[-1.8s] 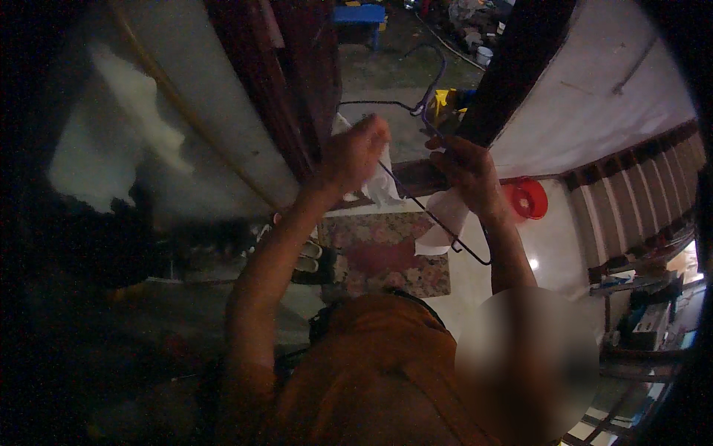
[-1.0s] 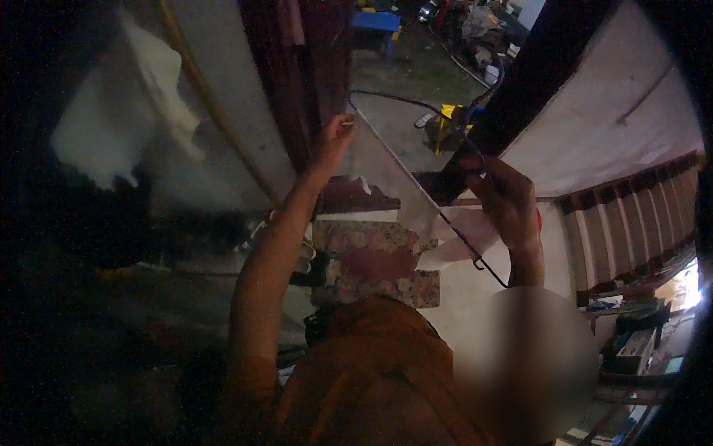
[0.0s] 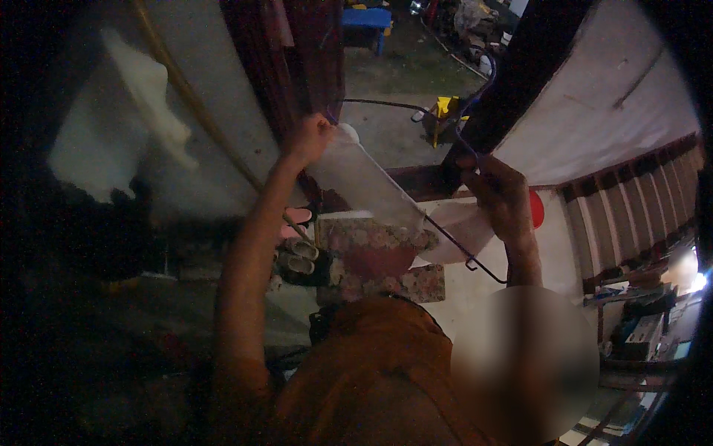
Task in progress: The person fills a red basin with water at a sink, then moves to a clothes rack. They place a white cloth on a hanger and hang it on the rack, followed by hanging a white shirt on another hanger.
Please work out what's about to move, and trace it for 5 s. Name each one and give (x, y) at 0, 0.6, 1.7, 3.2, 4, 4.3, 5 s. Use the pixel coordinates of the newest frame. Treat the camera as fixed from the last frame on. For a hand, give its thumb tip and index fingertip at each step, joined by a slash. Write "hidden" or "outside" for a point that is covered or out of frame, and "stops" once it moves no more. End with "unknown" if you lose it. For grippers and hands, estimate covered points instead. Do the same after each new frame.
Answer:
purple clothes hanger: (449, 151) (442, 153) (426, 144) (441, 165) (448, 138) (452, 152) (450, 125)
ragged white cloth: (365, 187) (364, 194) (360, 175) (353, 195) (420, 170) (435, 158) (447, 172)
smooth white cloth: (457, 232) (453, 235) (444, 246) (456, 252) (450, 200) (440, 237) (480, 218)
left hand: (334, 129)/(329, 127) (334, 143)/(324, 146) (407, 214)/(397, 204) (327, 123)/(322, 118) (478, 248)/(459, 221) (434, 227)/(429, 212) (400, 196)/(403, 189)
right hand: (470, 176)/(466, 164) (466, 182)/(456, 171) (450, 181)/(443, 165) (458, 193)/(454, 181) (453, 148)/(448, 142) (442, 151)/(444, 144) (489, 197)/(488, 188)

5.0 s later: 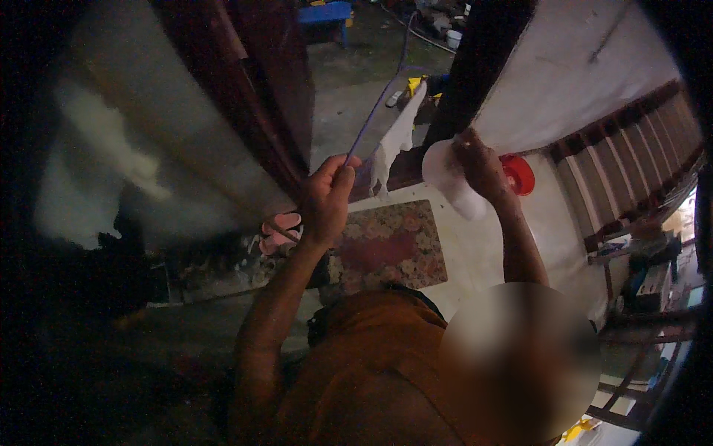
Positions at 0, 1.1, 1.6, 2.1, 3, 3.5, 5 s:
purple clothes hanger: (390, 87) (414, 101) (392, 99) (410, 98) (396, 81) (367, 60) (351, 64)
ragged white cloth: (398, 136) (432, 130) (417, 124) (414, 131) (407, 118) (412, 115) (391, 116)
smooth white cloth: (451, 181) (369, 201) (359, 209) (351, 238) (356, 204) (360, 184) (337, 196)
left hand: (351, 170)/(355, 162) (350, 189)/(354, 168) (337, 184)/(345, 168) (344, 184)/(350, 166) (336, 182)/(332, 165) (316, 169)/(317, 155) (298, 182)/(301, 170)
right hand: (456, 157)/(454, 148) (341, 153)/(329, 142) (382, 174)/(387, 168) (341, 190)/(333, 181) (340, 183)/(345, 155) (328, 229)/(321, 189) (312, 233)/(313, 231)

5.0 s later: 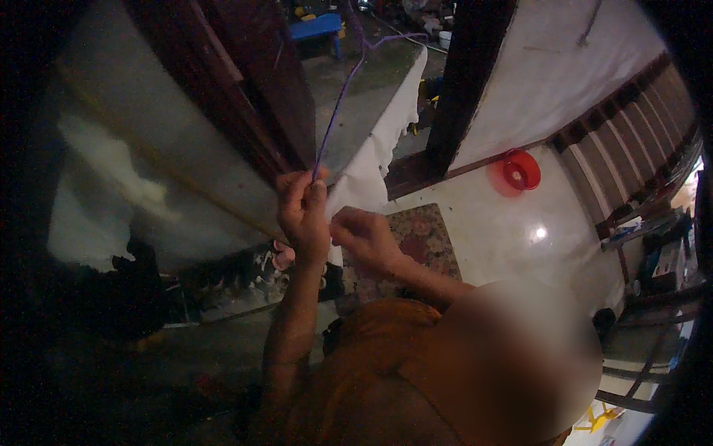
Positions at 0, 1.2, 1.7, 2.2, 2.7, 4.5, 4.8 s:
purple clothes hanger: (356, 72) (345, 70) (364, 71) (382, 85) (378, 79) (371, 98) (360, 92)
ragged white cloth: (397, 117) (412, 116) (421, 108) (431, 120) (418, 134) (408, 134) (397, 131)
smooth white cloth: (354, 195) (345, 213) (342, 202) (355, 205) (351, 207) (343, 219) (340, 212)
left hand: (317, 184)/(319, 173) (293, 193)/(294, 181) (304, 184)/(306, 173) (321, 192)/(323, 180) (312, 200)/(314, 187) (308, 221)/(309, 211) (308, 215)/(310, 205)
right hand: (333, 232)/(334, 231) (396, 153)/(400, 140) (400, 148)/(401, 137) (400, 138)/(404, 135) (424, 151)/(428, 151) (410, 162)/(410, 158) (400, 164)/(401, 162)

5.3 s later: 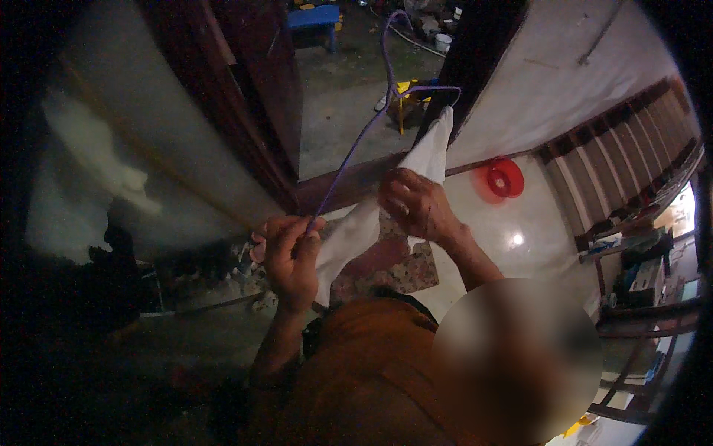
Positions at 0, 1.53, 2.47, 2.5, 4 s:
purple clothes hanger: (384, 109) (344, 109) (331, 114) (333, 111) (340, 90)
ragged white cloth: (426, 162) (413, 170) (385, 163) (388, 160) (397, 128)
smooth white cloth: (348, 240) (314, 246) (306, 247) (307, 243) (313, 226)
left hand: (315, 237)/(316, 225) (270, 242)/(271, 228) (263, 246)/(261, 230) (264, 243)/(262, 227) (271, 218)/(272, 208)
right hand: (396, 195)/(393, 190) (457, 108)/(459, 101) (427, 120)/(425, 119) (429, 118)/(427, 117) (381, 161)/(378, 149)

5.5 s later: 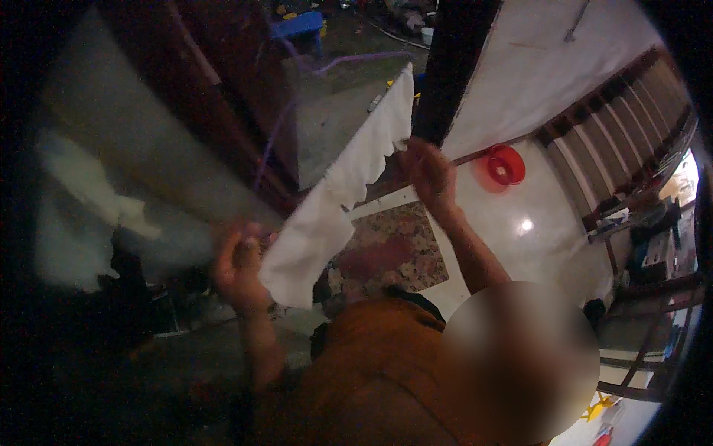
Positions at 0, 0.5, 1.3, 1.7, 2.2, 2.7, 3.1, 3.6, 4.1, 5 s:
purple clothes hanger: (310, 80) (236, 36) (297, 52) (289, 79) (137, 343) (97, 333) (95, 336) (106, 315) (89, 347) (64, 308)
ragged white cloth: (374, 139) (369, 120) (370, 141) (365, 146) (237, 304) (154, 310) (146, 291) (161, 289) (130, 312) (105, 305)
smooth white cloth: (305, 248) (267, 234) (282, 231) (287, 261) (282, 428) (258, 412) (267, 380) (272, 368) (248, 369) (204, 347)
thin hanger with frayed white cloth: (74, 240) (74, 240) (74, 240) (74, 240) (74, 240) (74, 240) (74, 240) (74, 240) (74, 240) (63, 197)
dark hanger with cream cloth: (95, 187) (95, 187) (95, 187) (95, 187) (95, 187) (95, 187) (95, 187) (104, 100) (101, 110) (101, 110)
left hand: (251, 241)/(247, 228) (191, 226)/(191, 209) (221, 208)/(218, 195) (229, 292)/(223, 279) outside outside (209, 444)/(197, 436) (227, 434)/(223, 433) outside (173, 415)/(163, 410)
right hand: (410, 152)/(410, 138) (397, 141)/(390, 133) (417, 142)/(407, 140) (425, 132)/(416, 128) (301, 127)/(295, 132) (186, 164)/(188, 166) (133, 190)/(135, 183) (148, 167)/(153, 174) (160, 245)/(165, 253) unknown

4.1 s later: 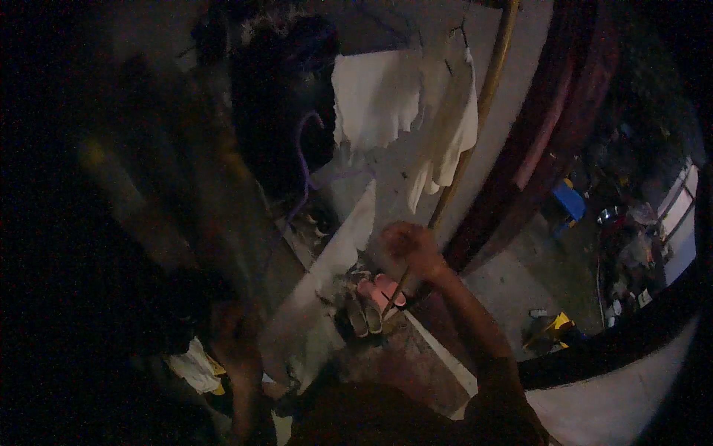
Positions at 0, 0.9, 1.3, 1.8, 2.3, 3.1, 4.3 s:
purple clothes hanger: (306, 195) (323, 156) (337, 72) (395, 23) (385, 47) (385, 50) hidden
ragged white cloth: (351, 236) (342, 204) (360, 149) (410, 120) (394, 137) hidden hidden
smooth white cloth: (299, 312) (303, 270) (324, 202) (357, 145) (348, 157) (346, 162) (346, 162)
thin hanger with frayed white cloth: (377, 98) (396, 117) (412, 124) (443, 121) (419, 115) stops
left hand: (253, 315)/(250, 305) (267, 274)/(265, 262) (304, 144)/(299, 141) (356, 48)/(350, 52) (349, 78)/(344, 78) (328, 54)/(337, 39) (325, 46)/(327, 46)
right hand: (394, 235)/(386, 237) (386, 49)/(390, 54) (406, 49)/(410, 55) (439, 95)/(451, 70) (463, 186)/(476, 150) (503, 262)/(506, 250) (483, 254)/(482, 246)

